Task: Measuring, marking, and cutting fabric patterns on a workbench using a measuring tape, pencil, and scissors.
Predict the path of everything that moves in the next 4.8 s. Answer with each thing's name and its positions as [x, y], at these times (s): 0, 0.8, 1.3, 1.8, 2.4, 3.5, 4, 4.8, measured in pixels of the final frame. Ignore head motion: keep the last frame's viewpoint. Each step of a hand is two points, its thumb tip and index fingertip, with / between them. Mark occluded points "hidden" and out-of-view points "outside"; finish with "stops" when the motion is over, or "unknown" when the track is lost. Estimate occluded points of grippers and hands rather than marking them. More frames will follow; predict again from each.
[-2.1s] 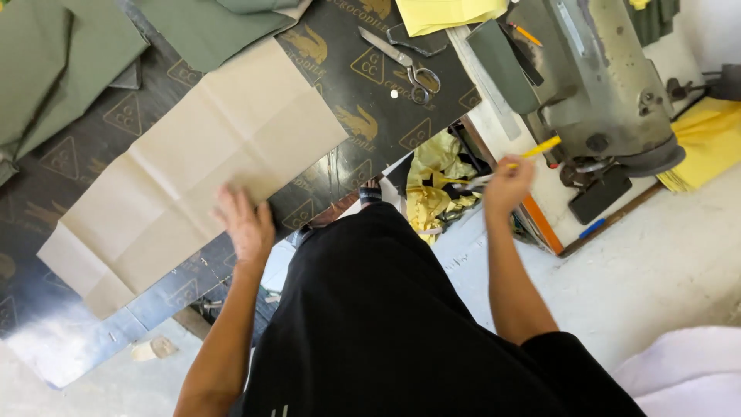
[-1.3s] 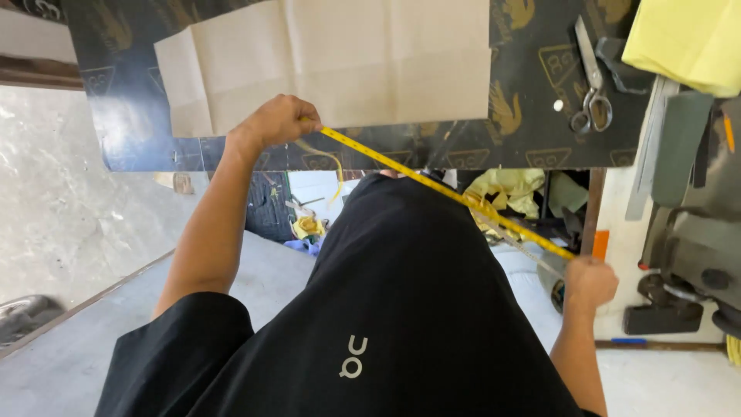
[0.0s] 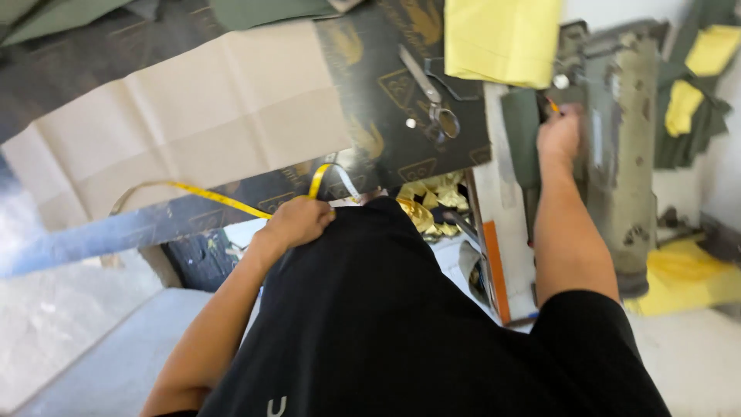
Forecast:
yellow measuring tape: [261, 213] [359, 184] [328, 185] [343, 155] [342, 162] [338, 155] [337, 152] [200, 194]
orange pencil: [553, 107] [426, 167] [390, 170] [357, 172] [351, 171] [341, 93] [339, 127] [324, 134]
left hand: [332, 218]/[326, 219] [302, 188]/[305, 185] [329, 178]/[324, 177] [331, 140]/[324, 122] [346, 154]/[335, 125] [344, 155]/[331, 116] [343, 154]/[335, 120] [206, 199]/[196, 166]
right hand: [557, 112]/[561, 107] [415, 172]/[414, 178] [344, 176]/[332, 172] [345, 173]/[340, 180] [341, 177]/[340, 191] [329, 94]/[327, 98] [330, 125]/[327, 117] [307, 134]/[306, 123]

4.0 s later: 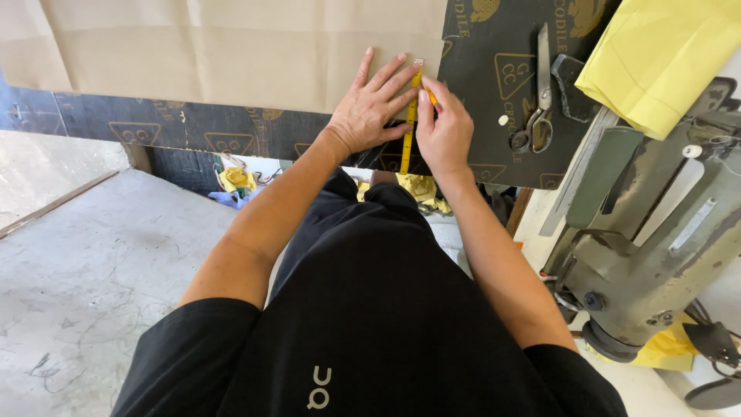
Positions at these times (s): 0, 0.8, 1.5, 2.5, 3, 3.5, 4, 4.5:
yellow measuring tape: [410, 122] [228, 110] [221, 113] [194, 104] [95, 94] [88, 89] [91, 84] [99, 86]
orange pencil: [432, 98] [400, 100] [251, 71] [238, 80] [223, 66] [215, 59] [140, 90] [124, 96]
left hand: [415, 126]/[425, 82] [235, 118]/[233, 72] [229, 111]/[224, 65] [202, 107]/[190, 56] [102, 103]/[83, 48] [98, 100]/[76, 43] [96, 90]/[90, 41] [103, 87]/[94, 45]
right hand: [425, 93]/[423, 80] [395, 95]/[399, 80] [244, 69]/[244, 57] [229, 75]/[227, 60] [219, 64]/[218, 51] [211, 56]/[210, 42] [133, 82]/[130, 66] [116, 91]/[111, 76]

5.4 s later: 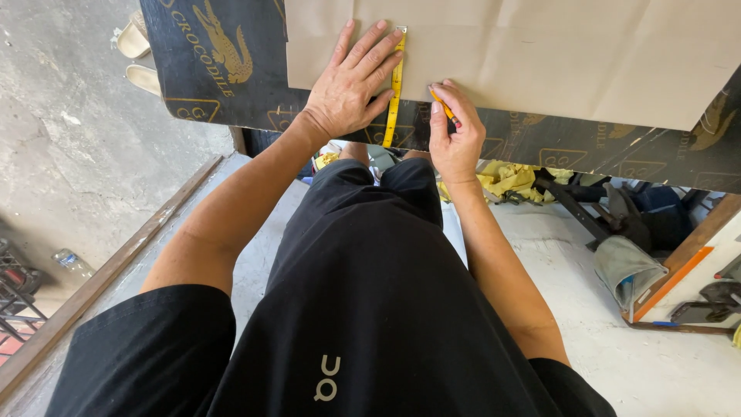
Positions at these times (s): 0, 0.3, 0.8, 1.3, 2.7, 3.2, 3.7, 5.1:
yellow measuring tape: [395, 98] [394, 99] [393, 100] [392, 101] [394, 111] [536, 151] [670, 79] [473, 61]
orange pencil: [445, 107] [443, 105] [446, 95] [447, 48] [507, 158] [596, 147] [682, 136] [712, 100]
left hand: [394, 91]/[404, 52] [396, 92]/[403, 54] [395, 90]/[402, 54] [396, 89]/[402, 51] [402, 95]/[410, 75] [635, 116]/[673, 92] [666, 78]/[669, 76] [333, 39]/[314, 48]
right hand: [438, 102]/[433, 89] [438, 102]/[432, 88] [442, 89]/[434, 81] [435, 44]/[432, 32] [503, 155]/[497, 148] [598, 201]/[596, 185] [677, 144]/[693, 121] [685, 98]/[673, 91]

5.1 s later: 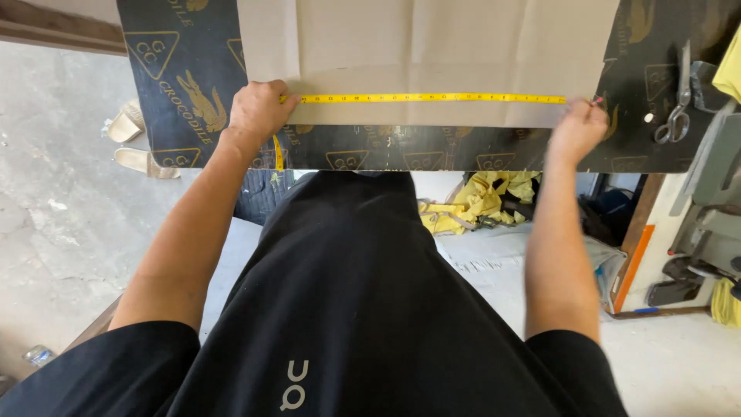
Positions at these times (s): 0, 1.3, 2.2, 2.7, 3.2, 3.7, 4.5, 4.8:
yellow measuring tape: [411, 98] [426, 98] [407, 98] [393, 100] [392, 97] [398, 94] [404, 68] [499, 129]
orange pencil: [597, 102] [453, 114] [426, 111] [400, 109] [383, 110] [367, 106] [393, 151] [436, 175]
left hand: [298, 95]/[284, 104] [297, 95]/[283, 103] [298, 96]/[285, 101] [298, 96]/[285, 101] [300, 95]/[286, 99] [301, 94]/[287, 103] [372, 108]/[366, 116] [378, 169]/[373, 178]
right hand: [578, 104]/[569, 101] [451, 113]/[445, 106] [420, 109]/[415, 103] [395, 107]/[389, 103] [379, 108]/[372, 105] [360, 106]/[353, 104] [388, 121]/[375, 123] [481, 140]/[481, 136]

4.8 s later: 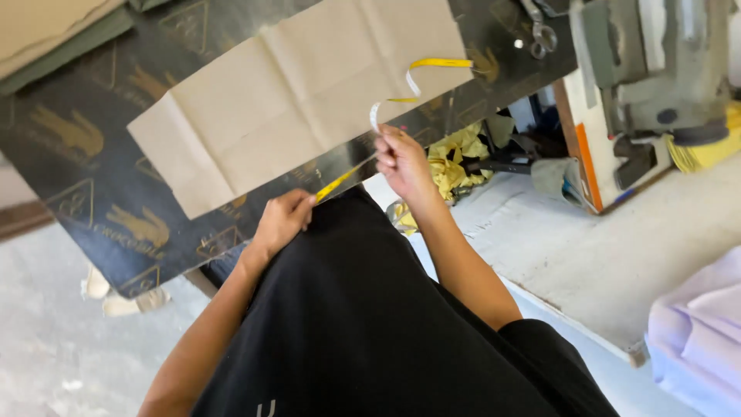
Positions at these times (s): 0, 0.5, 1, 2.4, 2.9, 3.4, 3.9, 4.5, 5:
yellow measuring tape: [377, 118] [435, 130] [570, 100] [628, 119] stops
orange pencil: [365, 179] [445, 179] [628, 148] [608, 53] [609, 132] [470, 38] [470, 12] [379, 35] [334, 78]
dark metal ruler: hidden hidden hidden [592, 37] [584, 52] [393, 84] [410, 68] [392, 79] [392, 81]
left hand: [313, 199]/[315, 209] [421, 132]/[430, 132] [458, 146]/[461, 144] [415, 101]/[412, 97] [389, 93]/[370, 89] [395, 88]/[368, 94] [414, 55]/[374, 82] [417, 57]/[370, 86] [419, 59]/[373, 89]
right hand: [382, 132]/[380, 129] [422, 179]/[416, 170] [619, 137]/[614, 140] [599, 57]/[602, 54] [585, 108]/[591, 113] [464, 51]/[444, 44] [445, 4]/[450, 25] [381, 32]/[373, 39] [334, 79]/[330, 87]

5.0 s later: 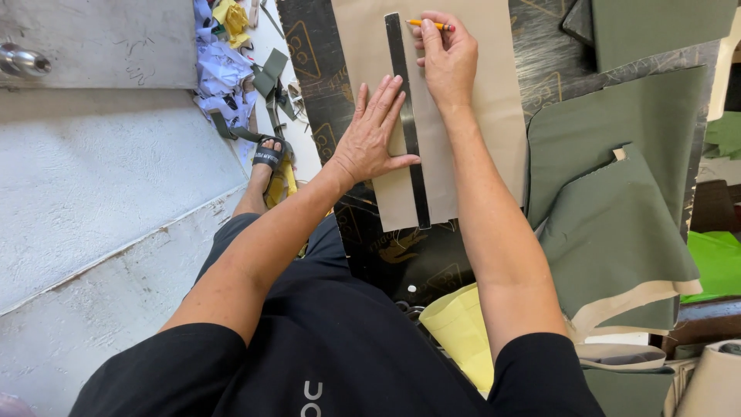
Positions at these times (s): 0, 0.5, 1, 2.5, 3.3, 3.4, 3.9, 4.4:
orange pencil: [428, 24] hidden hidden [420, 20] [402, 109] [400, 119] [391, 161] [412, 276]
dark metal ruler: [408, 119] [410, 135] [410, 138] outside outside outside [391, 11] [450, 258]
left hand: [425, 160]/[405, 90] [422, 161]/[403, 88] [420, 160]/[402, 87] outside outside outside [381, 3]/outside [442, 244]/[455, 238]

